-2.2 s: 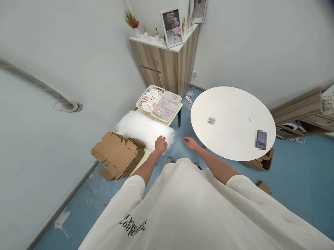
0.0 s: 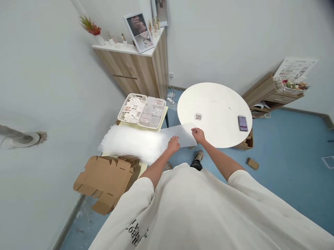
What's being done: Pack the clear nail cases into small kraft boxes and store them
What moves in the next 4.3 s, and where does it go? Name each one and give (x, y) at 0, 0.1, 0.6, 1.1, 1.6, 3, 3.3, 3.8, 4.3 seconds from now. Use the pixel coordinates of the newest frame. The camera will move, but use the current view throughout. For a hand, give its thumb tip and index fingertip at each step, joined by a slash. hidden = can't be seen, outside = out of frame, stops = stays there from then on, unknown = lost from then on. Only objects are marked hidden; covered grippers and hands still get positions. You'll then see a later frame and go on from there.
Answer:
clear nail case: (198, 117) (198, 117) (198, 117) (198, 117) (198, 117) (198, 117) (199, 117) (202, 116) (223, 121)
white bubble wrap sheet: (177, 136) (184, 135) (214, 127) (217, 123) (219, 118) (218, 112) (218, 112) (220, 114) (220, 115)
left hand: (179, 144)/(179, 138) (184, 142)/(185, 136) (206, 136)/(206, 132) (208, 135)/(210, 133) (207, 133)/(210, 131) (204, 129)/(207, 125) (199, 119)/(202, 114) (203, 118)/(202, 113) (226, 121)/(220, 119)
right hand: (194, 132)/(191, 130) (201, 130)/(198, 129) (224, 124)/(219, 122) (224, 123)/(221, 120) (221, 136)/(218, 131) (216, 135)/(215, 127) (216, 135)/(215, 126) (215, 136)/(210, 127) (214, 137)/(210, 128)

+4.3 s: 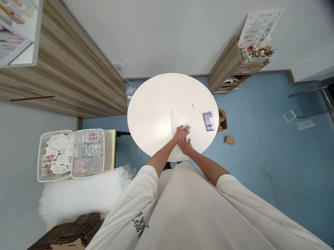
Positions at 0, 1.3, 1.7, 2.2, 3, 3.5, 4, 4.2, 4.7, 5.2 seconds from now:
clear nail case: (186, 128) (178, 137) (178, 137) (178, 138) (180, 135) (180, 136) (179, 142) (178, 142) hidden hidden
white bubble wrap sheet: (181, 125) (178, 128) (177, 128) (176, 125) (176, 125) (177, 127) (175, 131) (176, 131) (175, 127) (178, 128)
left hand: (188, 131)/(183, 126) (172, 144)/(175, 134) (175, 142)/(175, 133) (175, 136)/(173, 133) (175, 141)/(179, 135) (175, 140)/(179, 135) (177, 148)/(179, 141) (177, 147)/(178, 140) (177, 136)/(174, 136) (173, 133)/(174, 127)
right hand: (181, 149)/(176, 139) (186, 151)/(184, 147) (186, 150)/(184, 148) (185, 142)/(185, 143) (185, 132)/(185, 133) (185, 141)/(181, 138) (184, 146)/(179, 141) (183, 145)/(179, 141) (181, 135)/(182, 133) (186, 132)/(187, 126)

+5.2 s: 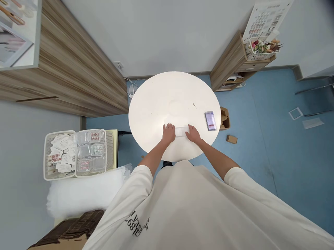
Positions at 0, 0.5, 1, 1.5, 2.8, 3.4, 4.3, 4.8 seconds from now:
white bubble wrap sheet: (179, 128) (180, 129) (178, 127) (176, 127) (172, 128) (176, 126) (177, 127) (178, 134)
left hand: (174, 134)/(175, 127) (178, 137)/(177, 128) (176, 137)/(182, 128) (177, 136)/(179, 126) unknown
right hand: (187, 132)/(188, 126) (187, 133)/(190, 131) (187, 134)/(189, 133) (181, 135)/(181, 131) (177, 137)/(176, 130) (181, 137)/(178, 128) (184, 140)/(178, 133) (184, 143)/(179, 140)

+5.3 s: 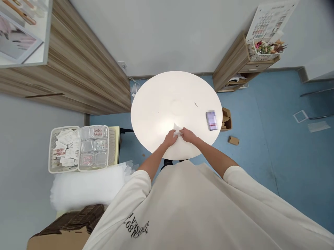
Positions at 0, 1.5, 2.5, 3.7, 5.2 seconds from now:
white bubble wrap sheet: (177, 131) (173, 130) (150, 127) stops
kraft cardboard box blank: (59, 241) (59, 241) (59, 241) (59, 241) (72, 226)
left hand: (176, 136)/(177, 133) (170, 141)/(169, 133) (148, 140)/(149, 129) (166, 167)/(163, 157) outside
right hand: (182, 134)/(180, 133) (175, 134)/(176, 133) (155, 132)/(153, 127) (174, 161)/(172, 155) (86, 248)/(81, 247)

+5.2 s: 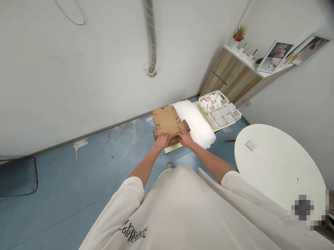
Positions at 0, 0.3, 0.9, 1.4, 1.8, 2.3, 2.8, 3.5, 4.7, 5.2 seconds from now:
kraft cardboard box blank: (169, 122) (169, 122) (172, 121) (215, 125) (263, 157) (273, 177) (272, 169) (267, 166) stops
left hand: (170, 138)/(169, 138) (170, 139)/(170, 136) (171, 132)/(175, 123) (217, 138)/(225, 128) (265, 166)/(279, 161) (270, 183)/(279, 183) (264, 169)/(269, 172) stops
right hand: (179, 139)/(176, 135) (178, 135)/(176, 136) (183, 126)/(178, 120) (229, 134)/(225, 125) (281, 169)/(277, 158) (285, 195)/(281, 185) (276, 184)/(274, 178) (269, 179)/(269, 177) (289, 180)/(285, 177) (272, 177)/(272, 174)

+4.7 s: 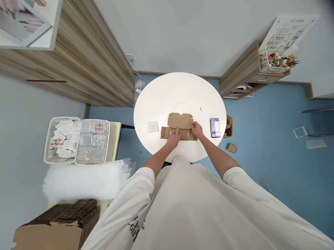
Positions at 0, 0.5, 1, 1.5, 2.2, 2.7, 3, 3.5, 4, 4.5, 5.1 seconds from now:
left hand: (176, 141)/(180, 135) (175, 140)/(179, 136) (174, 141)/(179, 135) (165, 138)/(162, 128) (172, 137)/(169, 132) (174, 134)/(171, 133) (172, 134)/(171, 134) (169, 134)/(170, 135) (169, 134)/(169, 135) (174, 140)/(174, 131) (172, 141)/(175, 128)
right hand: (194, 126)/(192, 124) (183, 139)/(183, 136) (183, 139)/(183, 136) (183, 139)/(182, 135) (182, 139)/(182, 131) stops

